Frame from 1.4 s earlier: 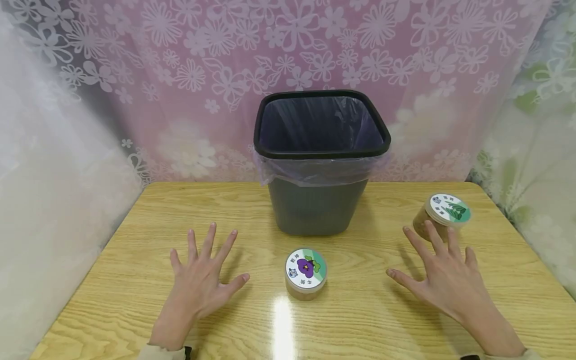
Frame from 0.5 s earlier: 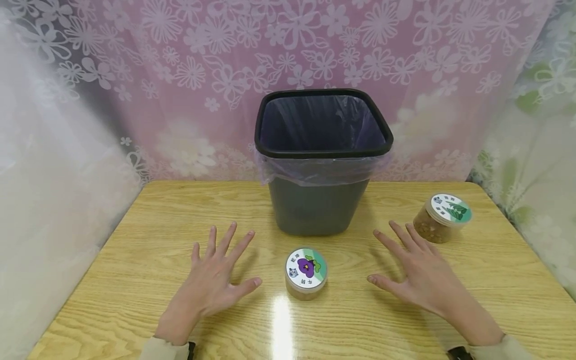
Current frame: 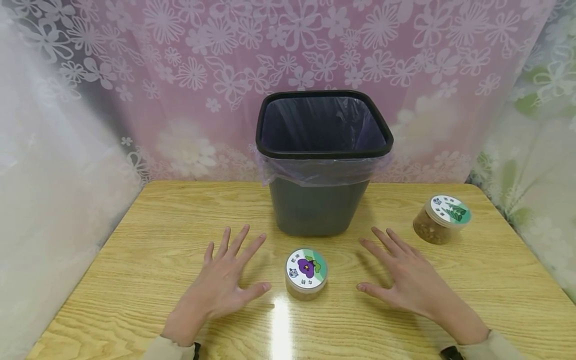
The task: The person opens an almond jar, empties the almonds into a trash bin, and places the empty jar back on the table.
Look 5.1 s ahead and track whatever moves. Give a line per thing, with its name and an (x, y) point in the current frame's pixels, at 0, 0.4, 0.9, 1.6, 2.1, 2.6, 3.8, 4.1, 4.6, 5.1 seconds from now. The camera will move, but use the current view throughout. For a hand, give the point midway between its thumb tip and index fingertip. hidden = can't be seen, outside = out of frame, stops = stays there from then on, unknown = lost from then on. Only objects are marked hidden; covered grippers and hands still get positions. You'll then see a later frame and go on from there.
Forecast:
left hand: (273, 258) (281, 261) (293, 264) (303, 263) (304, 268) (307, 268) (308, 260) (309, 255) (311, 260) (308, 268)
right hand: (365, 260) (356, 263) (342, 270) (331, 269) (324, 273) (321, 269) (320, 266) (321, 265) (325, 270) (325, 272)

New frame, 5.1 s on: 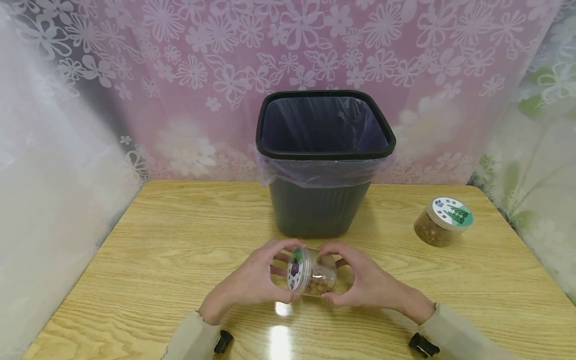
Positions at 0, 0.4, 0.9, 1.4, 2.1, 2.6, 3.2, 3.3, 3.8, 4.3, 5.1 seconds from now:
left hand: (308, 270) (306, 271) (307, 270) (309, 266) (310, 265) (313, 264) (311, 256) (311, 256) (310, 253) (310, 260) (311, 264)

